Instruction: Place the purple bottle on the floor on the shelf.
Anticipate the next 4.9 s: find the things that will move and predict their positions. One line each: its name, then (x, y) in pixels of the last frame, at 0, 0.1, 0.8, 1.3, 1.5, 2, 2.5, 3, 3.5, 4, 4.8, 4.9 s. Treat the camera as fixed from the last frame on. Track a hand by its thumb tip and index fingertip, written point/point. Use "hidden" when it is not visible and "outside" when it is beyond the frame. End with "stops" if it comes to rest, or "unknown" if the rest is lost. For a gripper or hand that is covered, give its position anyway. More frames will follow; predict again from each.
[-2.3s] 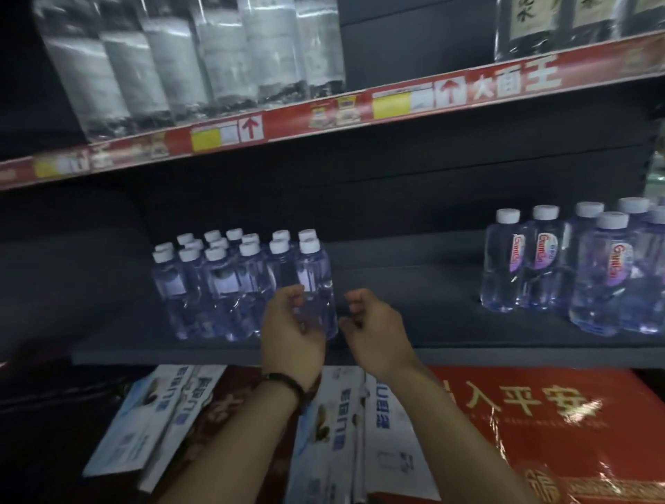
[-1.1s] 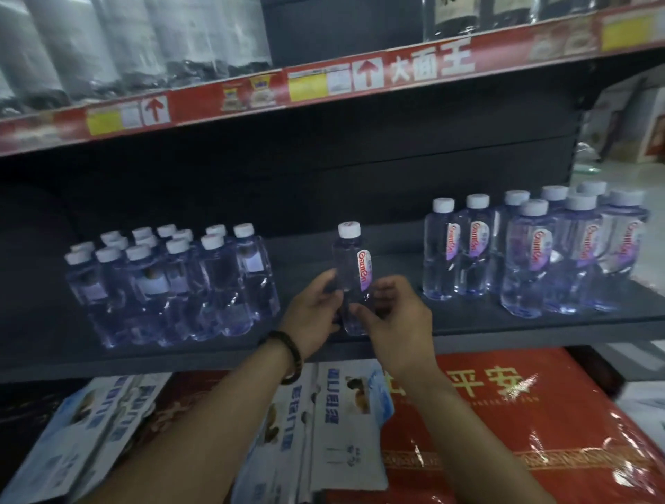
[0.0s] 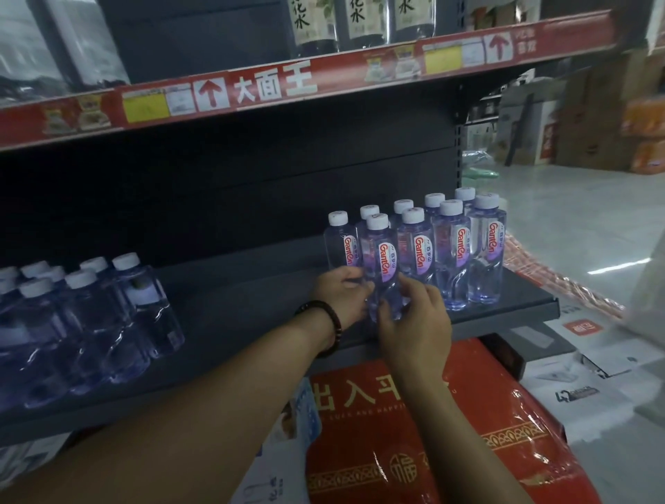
purple water bottle with white cap: (149, 306) (149, 306) (149, 306) (146, 304) (153, 305) (217, 301) (259, 293) (319, 283) (349, 275) stops
left hand: (373, 286)/(375, 278) (372, 286)/(376, 277) (130, 348)/(139, 325) (137, 365)/(132, 334) (149, 363)/(138, 330) (203, 357)/(202, 323) (248, 312)/(255, 297) (298, 301)/(317, 291) (335, 294)/(341, 283) (314, 300)/(313, 285) (72, 378)/(75, 336) (79, 381)/(84, 338)
right hand: (384, 299)/(400, 275) (383, 300)/(400, 277) (191, 336)/(182, 321) (154, 341)/(149, 314) (146, 337)/(156, 311) (222, 336)/(221, 306) (285, 328)/(275, 305) (316, 316)/(331, 294) (348, 308)/(365, 289) (344, 315)/(360, 290) (106, 354)/(106, 325) (106, 353)/(109, 323)

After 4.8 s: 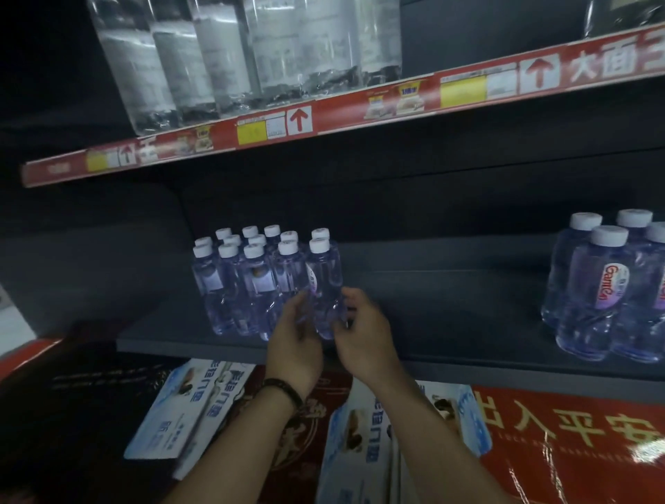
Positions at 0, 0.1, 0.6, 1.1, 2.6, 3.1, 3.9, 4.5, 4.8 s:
purple water bottle with white cap: (326, 289) (327, 289) (374, 289) (480, 282) (523, 268) stops
purple water bottle with white cap: (294, 286) (294, 286) (294, 286) (294, 286) (294, 286) (296, 289) (378, 292) (500, 291) (525, 290)
left hand: (308, 328)/(311, 294) (312, 332)/(318, 297) (353, 321)/(359, 306) (472, 293)/(477, 287) (316, 309)/(321, 291) (286, 323)/(282, 286) (354, 304)/(368, 301) (486, 309)/(485, 294) (514, 307)/(512, 295)
right hand: (332, 315)/(332, 290) (332, 314)/(334, 289) (376, 317)/(383, 283) (485, 316)/(497, 294) (375, 332)/(360, 317) (305, 318)/(294, 293) (368, 324)/(378, 294) (500, 322)/(523, 285) (536, 328)/(546, 300)

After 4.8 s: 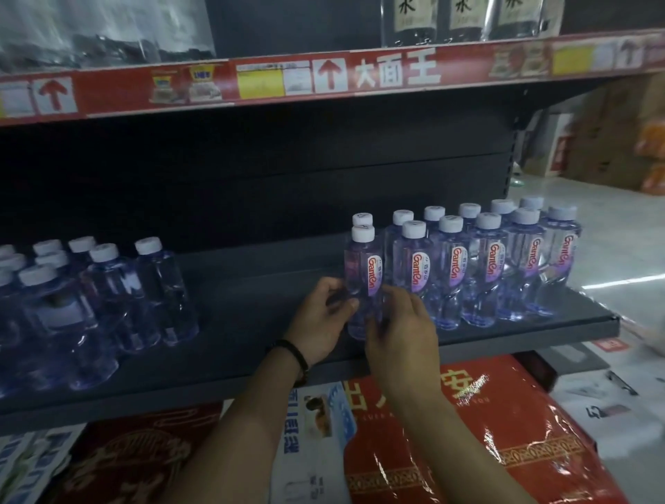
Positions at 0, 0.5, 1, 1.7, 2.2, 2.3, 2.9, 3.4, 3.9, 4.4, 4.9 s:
purple water bottle with white cap: (69, 328) (69, 328) (69, 328) (69, 328) (64, 322) (65, 325) (191, 313) (281, 295) (310, 278) (328, 269) (329, 268)
left hand: (355, 299)/(354, 288) (364, 298)/(365, 286) (339, 296)/(345, 280) (5, 371)/(8, 331) (29, 372)/(41, 331) (34, 373)/(41, 333) (156, 342)/(164, 324) (262, 305)/(265, 305) (300, 289)/(309, 277) (316, 290)/(321, 268) (318, 291)/(321, 268)
right hand: (372, 316)/(378, 290) (377, 311)/(389, 290) (364, 318)/(372, 308) (118, 370)/(107, 360) (60, 371)/(61, 326) (57, 365)/(55, 325) (170, 351)/(188, 310) (286, 322)/(293, 307) (287, 350)/(303, 298) (293, 347)/(321, 291) (303, 345)/(320, 296)

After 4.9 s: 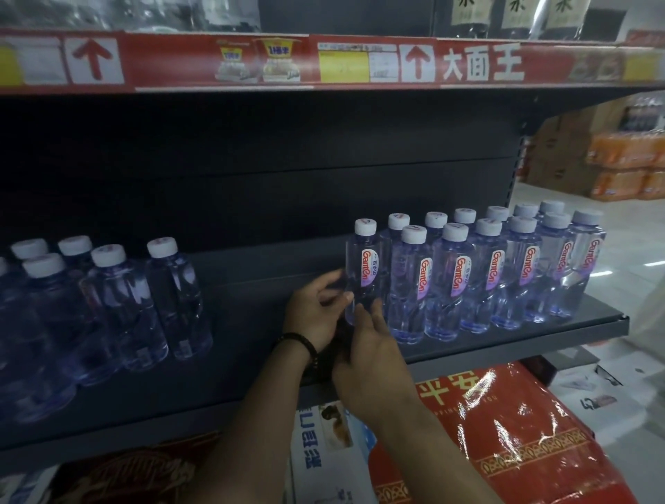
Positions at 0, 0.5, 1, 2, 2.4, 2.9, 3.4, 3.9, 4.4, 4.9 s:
purple water bottle with white cap: (179, 299) (179, 299) (175, 300) (292, 303) (335, 301) (376, 292) stops
purple water bottle with white cap: (127, 309) (127, 309) (127, 309) (127, 309) (127, 309) (127, 309) (127, 309) (127, 309) (124, 307) (164, 309)
left hand: (347, 296)/(350, 271) (182, 316)/(207, 307) (143, 353)/(159, 307) (284, 317)/(293, 302) (327, 324)/(328, 297) (355, 311)/(362, 296) (349, 318)/(358, 293) (153, 326)/(180, 321) (91, 352)/(101, 313) (144, 346)/(142, 323)
right hand: (342, 355)/(353, 301) (235, 350)/(231, 334) (181, 350)/(174, 317) (310, 373)/(295, 319) (345, 385)/(336, 329) (370, 377)/(370, 320) (366, 381)/(369, 323) (234, 354)/(233, 337) (145, 359)/(132, 332) (175, 339)/(161, 326)

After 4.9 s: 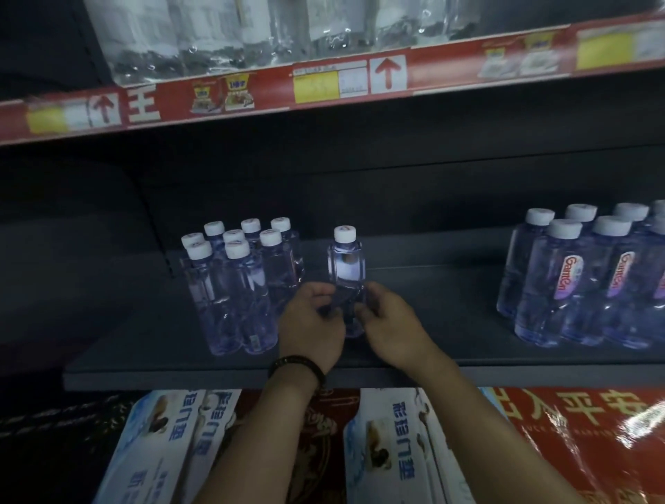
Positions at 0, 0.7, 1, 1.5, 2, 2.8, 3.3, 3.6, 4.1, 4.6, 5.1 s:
purple water bottle with white cap: (348, 281) (410, 286) (438, 283) (479, 269) (492, 267) stops
purple water bottle with white cap: (250, 297) (250, 297) (250, 297) (250, 297) (250, 297) (250, 297) (249, 293) (252, 297) (291, 302) (352, 295) (432, 287)
left hand: (334, 309)/(335, 289) (391, 299)/(402, 284) (411, 293)/(435, 286) (456, 288)/(467, 272) (454, 289)/(480, 272) (281, 327)/(284, 306) (241, 335)/(235, 296) (244, 345)/(247, 298) (277, 349)/(282, 310) (341, 317)/(353, 296) (415, 289)/(428, 277)
right hand: (357, 307)/(345, 294) (412, 349)/(409, 305) (430, 349)/(434, 302) (457, 332)/(470, 291) (479, 350)/(478, 295) (341, 335)/(326, 327) (264, 339)/(249, 313) (262, 351)/(239, 316) (301, 350)/(290, 316) (372, 352)/(361, 319) (444, 358)/(424, 307)

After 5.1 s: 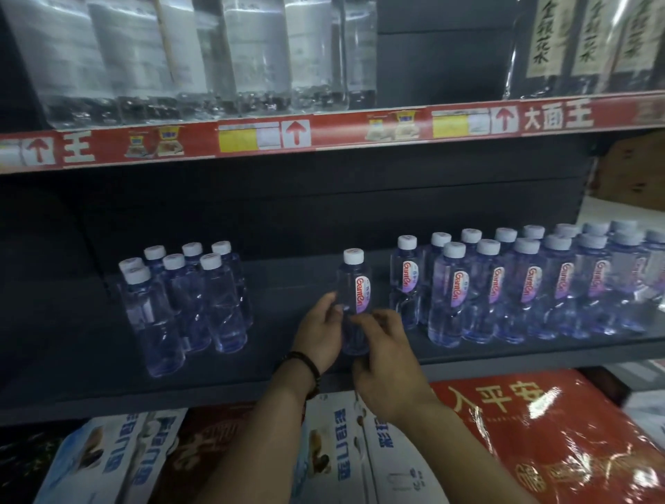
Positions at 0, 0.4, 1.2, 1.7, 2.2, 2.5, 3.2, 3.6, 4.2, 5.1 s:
purple water bottle with white cap: (355, 301) (410, 299) stops
purple water bottle with white cap: (223, 304) (223, 304) (223, 304) (223, 304) (223, 305) (243, 311) (318, 299) (349, 290) (376, 284) (367, 288)
left hand: (340, 304)/(353, 292) (388, 306)/(406, 295) (325, 310)/(343, 298) (199, 341)/(209, 316) (216, 340)/(214, 303) (227, 327)/(231, 316) (304, 308)/(311, 296) (332, 305)/(345, 291) (352, 297)/(369, 285) (168, 331)/(173, 319)
right hand: (364, 362)/(347, 319) (408, 356)/(399, 309) (370, 342)/(366, 318) (246, 359)/(227, 332) (238, 350)/(218, 319) (245, 349)/(240, 319) (317, 382)/(315, 316) (335, 363)/(347, 305) (350, 355)/(368, 304) (227, 355)/(202, 341)

